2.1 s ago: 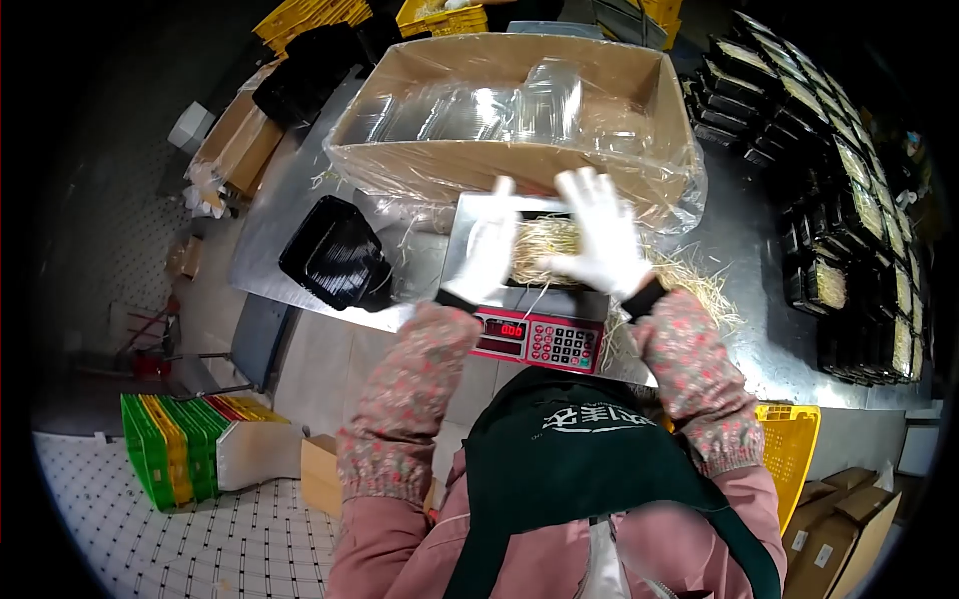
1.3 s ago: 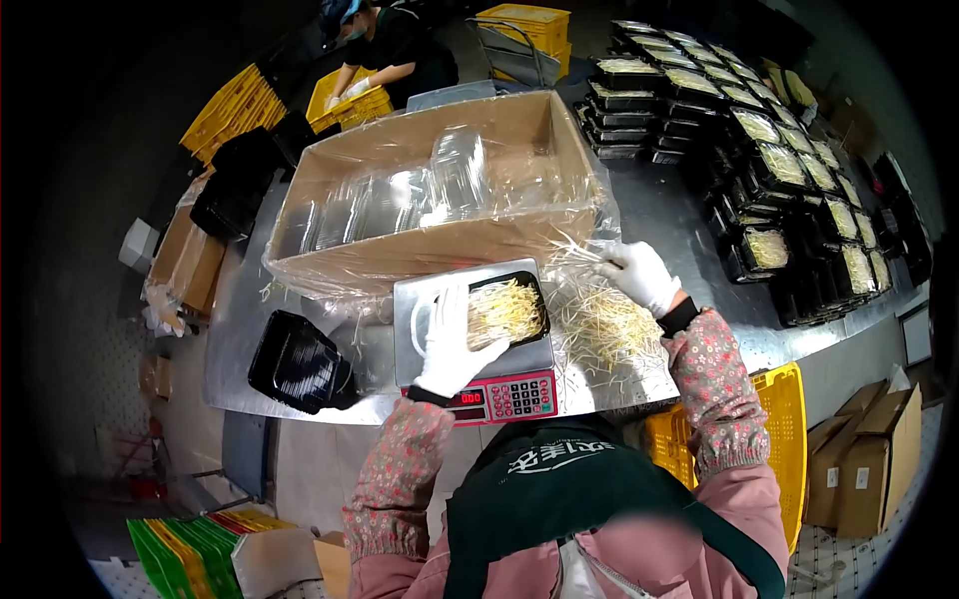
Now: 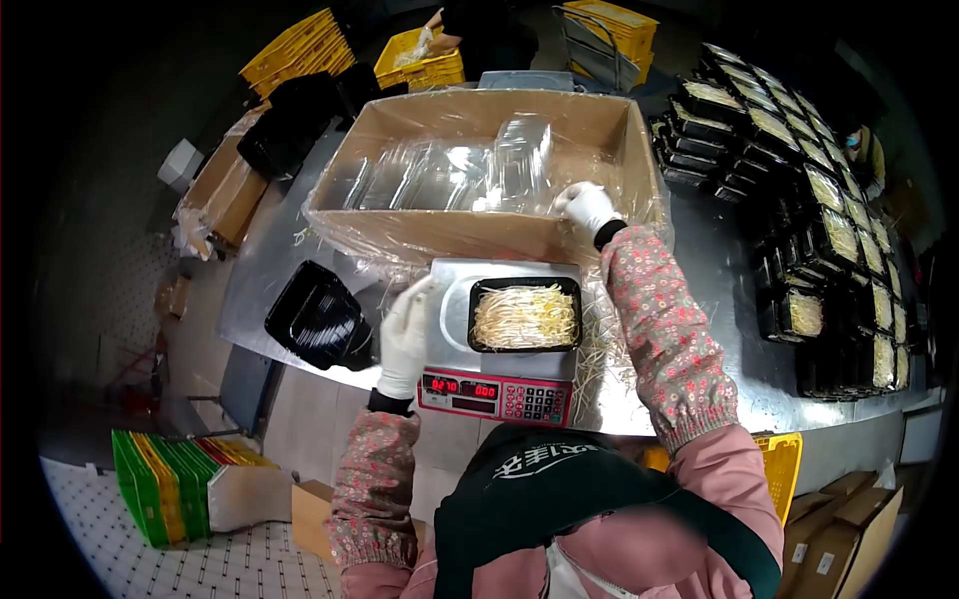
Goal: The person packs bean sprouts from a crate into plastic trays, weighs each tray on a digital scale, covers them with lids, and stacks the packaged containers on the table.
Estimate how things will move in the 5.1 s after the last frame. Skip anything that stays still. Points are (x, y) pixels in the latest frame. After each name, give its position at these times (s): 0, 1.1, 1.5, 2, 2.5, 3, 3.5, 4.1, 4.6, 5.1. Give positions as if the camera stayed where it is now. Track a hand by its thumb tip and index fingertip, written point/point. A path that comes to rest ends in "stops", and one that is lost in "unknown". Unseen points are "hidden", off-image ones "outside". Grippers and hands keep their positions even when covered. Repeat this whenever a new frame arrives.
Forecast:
black plastic tray of bean sprouts: (524, 314) (524, 314) (524, 314) (526, 317) (525, 318) (540, 312) (710, 339) (815, 310) stops
clear plastic lid: (566, 187) (595, 271) (532, 276) (526, 310) (526, 313) (542, 310) (713, 337) (819, 307) stops
left hand: (420, 298)/(428, 281) (481, 278)/(484, 261) (462, 280)/(446, 232) (480, 287)/(473, 274) (479, 293)/(481, 277) (490, 345)/(487, 341) (604, 328)/(599, 297) (506, 303)/(482, 278) (547, 334)/(532, 292) (307, 335)/(305, 330)
right hand: (557, 204)/(559, 206) (623, 277)/(625, 275) (613, 268)/(620, 221) (567, 281)/(566, 273) (558, 281)/(559, 283) (588, 343)/(605, 341) (742, 340)/(746, 335) (826, 333)/(817, 334) (740, 361)/(742, 353) (604, 334)/(601, 322)

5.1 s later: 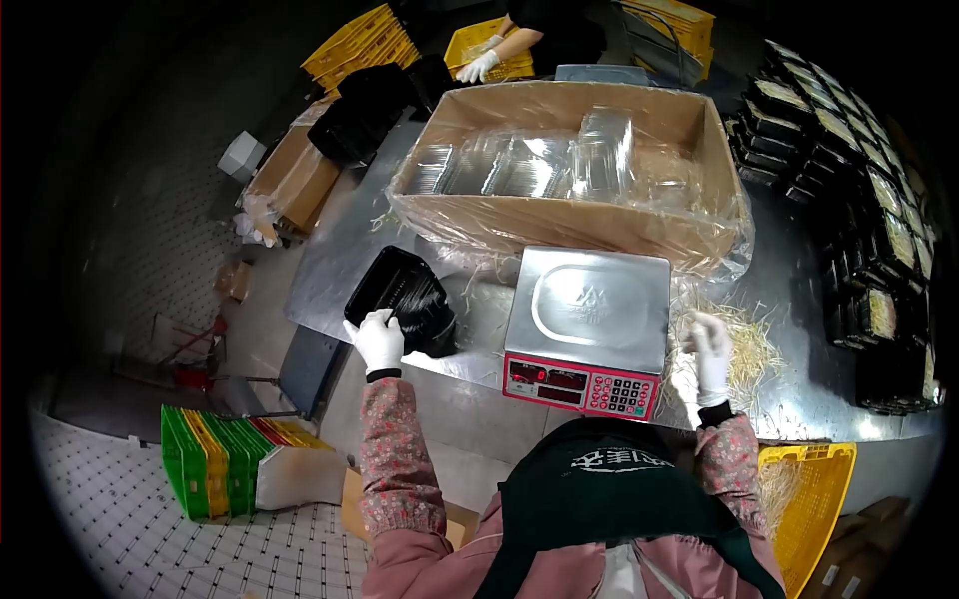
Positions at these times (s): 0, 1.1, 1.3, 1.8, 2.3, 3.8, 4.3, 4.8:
black plastic tray: (393, 291) (745, 327) stops
bunch of bean sprouts: hidden hidden hidden (783, 494) (806, 558) (771, 512) (785, 511) (760, 516)
left hand: (392, 317)/(390, 312) (788, 447)/(804, 431) (779, 504)/(788, 490) (781, 487)/(785, 480) (794, 495)/(788, 495) (771, 512)/(773, 505) (775, 513)/(767, 512) (733, 507)/(767, 507)
right hand: (696, 326)/(693, 314) (770, 566)/(783, 569) (765, 528)/(786, 537) (776, 487)/(798, 487) (796, 574)/(807, 566) (763, 514)/(761, 524) (787, 526)/(786, 524) (731, 534)/(772, 522)

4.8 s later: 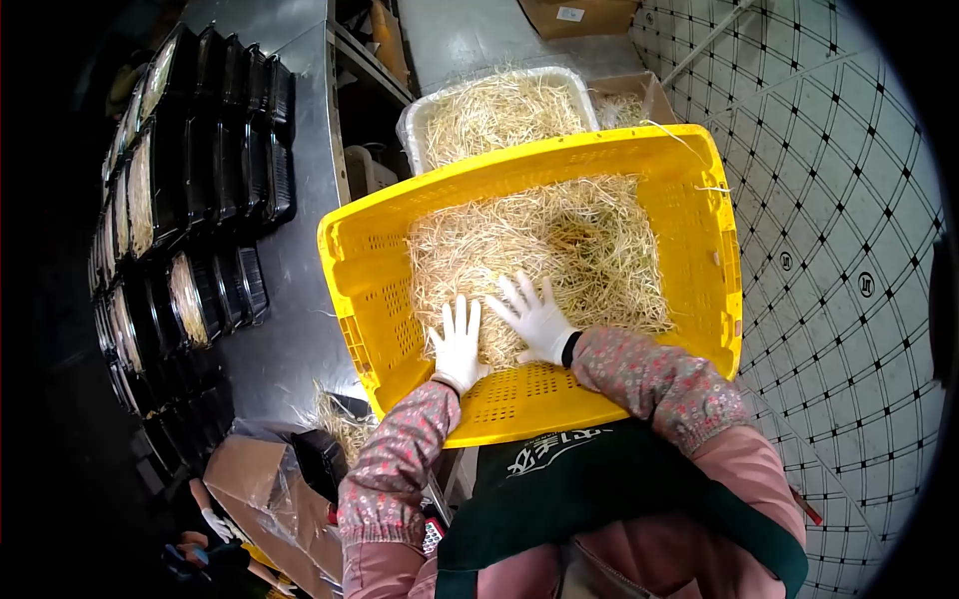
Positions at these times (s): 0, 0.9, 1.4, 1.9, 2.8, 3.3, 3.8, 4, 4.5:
black plastic tray: (319, 461) (319, 461) (319, 461) (319, 461) (319, 461) (319, 461) (320, 448) (309, 482) (337, 579)
bunch of bean sprouts: (491, 311) (483, 268) (493, 269) (481, 245) (459, 318) (453, 301) (452, 313) (373, 403) (344, 598)
left hand: (489, 370)/(476, 302) (457, 350)/(461, 327) (491, 302)/(458, 235) (483, 318)/(474, 277) (379, 384)/(386, 358) (316, 516)/(310, 515) (325, 479)/(331, 473) (306, 510)/(301, 505) (347, 579)/(328, 577)
right hand: (524, 360)/(490, 295) (519, 240)/(504, 220) (531, 294)/(502, 231) (512, 232)/(504, 214) (482, 315)/(444, 289) (488, 306)/(463, 260) (492, 320)/(460, 257) (423, 387)/(369, 336) (353, 581)/(333, 581)

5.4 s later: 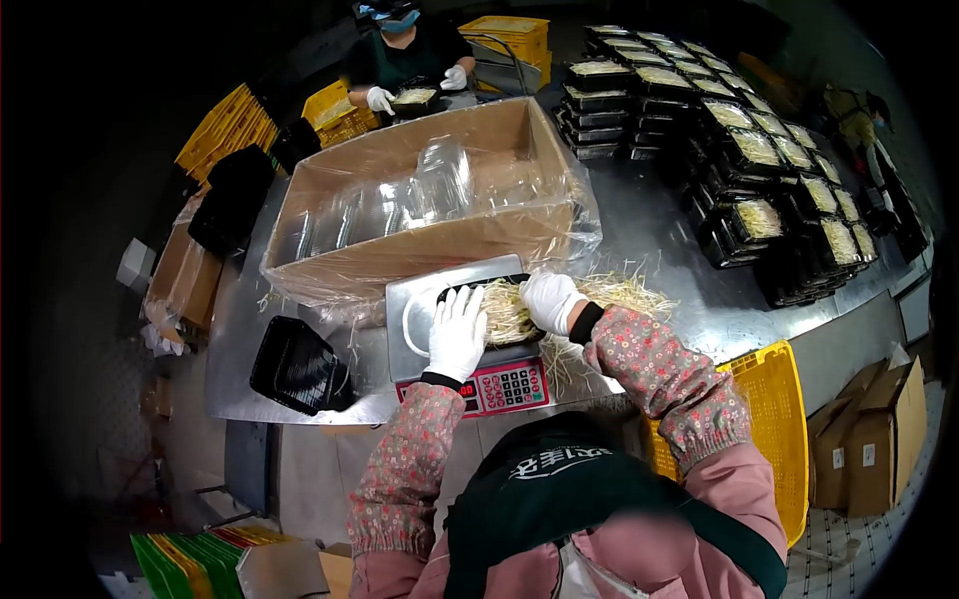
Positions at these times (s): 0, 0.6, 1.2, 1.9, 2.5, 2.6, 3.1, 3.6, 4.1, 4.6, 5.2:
clear plastic lid: hidden hidden hidden hidden hidden hidden hidden (443, 170) (465, 210) (484, 302) (492, 317)
bunch of bean sprouts: (503, 311) (489, 312) (482, 318) (484, 310) (485, 308) (487, 307) (502, 303) (496, 304) (486, 310) (486, 310) (492, 321)
left hand: (484, 318)/(479, 289) (438, 320)/(427, 294) (467, 317)/(461, 292) (418, 313)/(407, 285) (491, 313)/(481, 290) (494, 310)/(484, 287) (500, 311)/(479, 282) (504, 316)/(483, 286) (432, 281)/(428, 265) (438, 328)/(423, 302) (440, 313)/(443, 305)
right hand: (533, 300)/(534, 297) (608, 283)/(609, 278) (494, 328)/(475, 287) (617, 284)/(617, 274) (472, 316)/(484, 276) (480, 308)/(488, 291) (473, 255)/(478, 258) (451, 187)/(462, 194) (492, 195)/(488, 189) (526, 282)/(510, 255) (512, 277)/(514, 282)

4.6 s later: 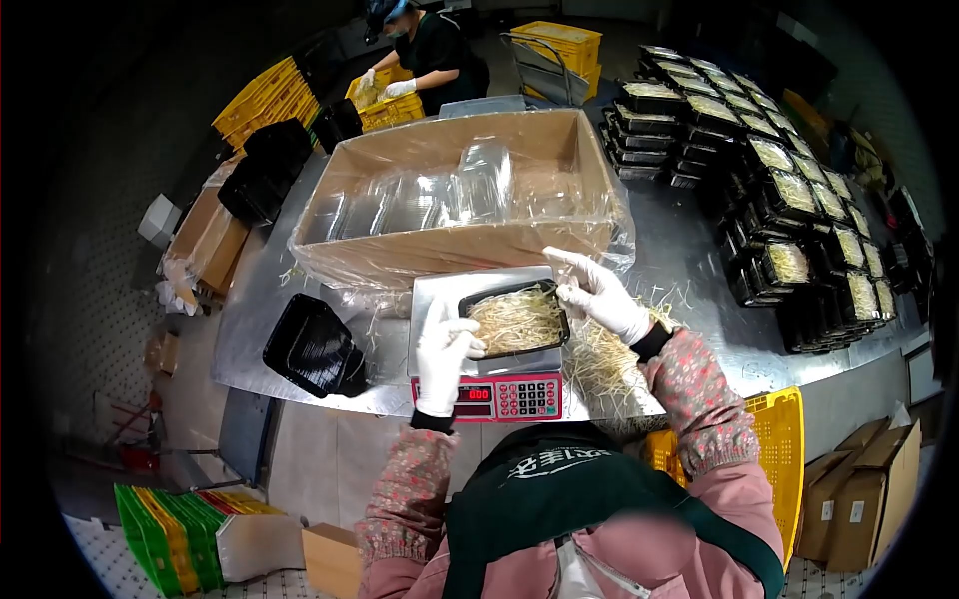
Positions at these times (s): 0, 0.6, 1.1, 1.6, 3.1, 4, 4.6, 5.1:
black plastic tray: (514, 320) (517, 330) (520, 329) (621, 354) (797, 247) stops
clear plastic lid: (514, 310) (517, 325) (520, 326) (617, 351) (802, 243) stops
black plastic tray: hidden hidden hidden hidden (308, 336) (637, 272) (661, 310) (661, 310)
bunch of bean sprouts: (514, 320) (517, 330) (521, 329) (624, 354) (802, 244) stops
left hand: (467, 332)/(456, 303) (467, 314)/(471, 307) (477, 362)/(475, 356) (559, 344)/(562, 330) (355, 333)/(323, 321) (616, 313)/(621, 303) (725, 453)/(728, 436) (684, 430)/(665, 438)
right hand: (562, 298)/(549, 268) (543, 289)/(545, 294) (569, 339)/(578, 333) (651, 335)/(653, 324) (706, 368)/(711, 353) (664, 404)/(675, 390) (731, 497)/(746, 495) (698, 455)/(717, 449)

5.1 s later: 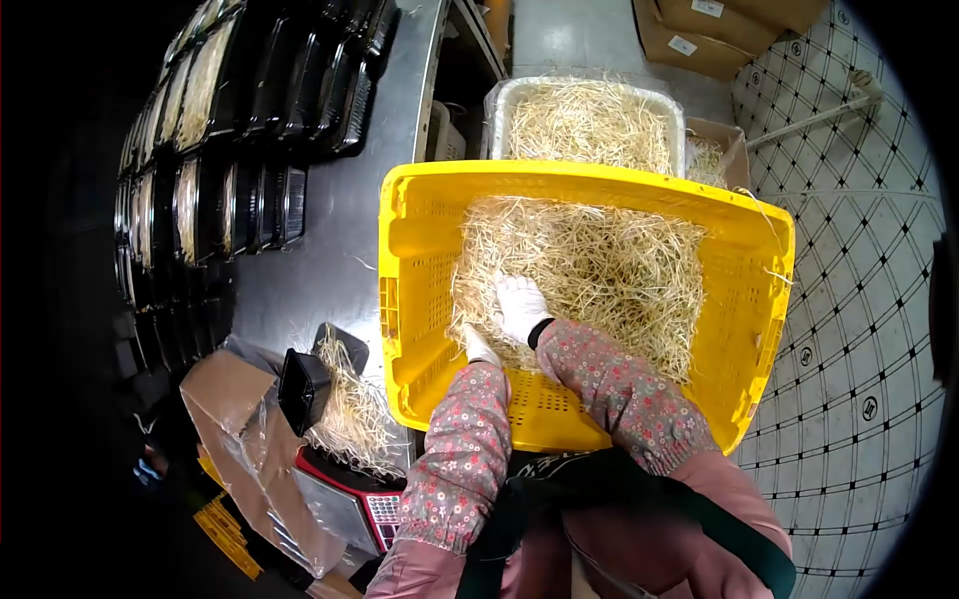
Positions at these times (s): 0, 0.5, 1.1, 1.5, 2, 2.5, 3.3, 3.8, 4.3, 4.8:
bunch of bean sprouts: (489, 311) (498, 296) (549, 265) (560, 278) (555, 250) (547, 242) (570, 269) (581, 273) (571, 270) (587, 272)
left hand: (463, 318)/(479, 322) (469, 298)/(498, 289) (516, 278)/(512, 286) (529, 287)/(534, 278) (527, 273)/(519, 258) (526, 249)/(522, 246) (548, 309)/(558, 241) (525, 308)/(516, 288) (556, 308)/(561, 247) (551, 287)/(545, 265)
right hand: (492, 319)/(498, 276) (499, 318)/(520, 281) (544, 287)/(581, 261) (581, 293)/(584, 264) (572, 274)/(589, 258) (557, 254)/(570, 247) (591, 304)/(584, 229) (639, 273)/(628, 256) (598, 299)/(590, 220) (637, 277)/(633, 273)

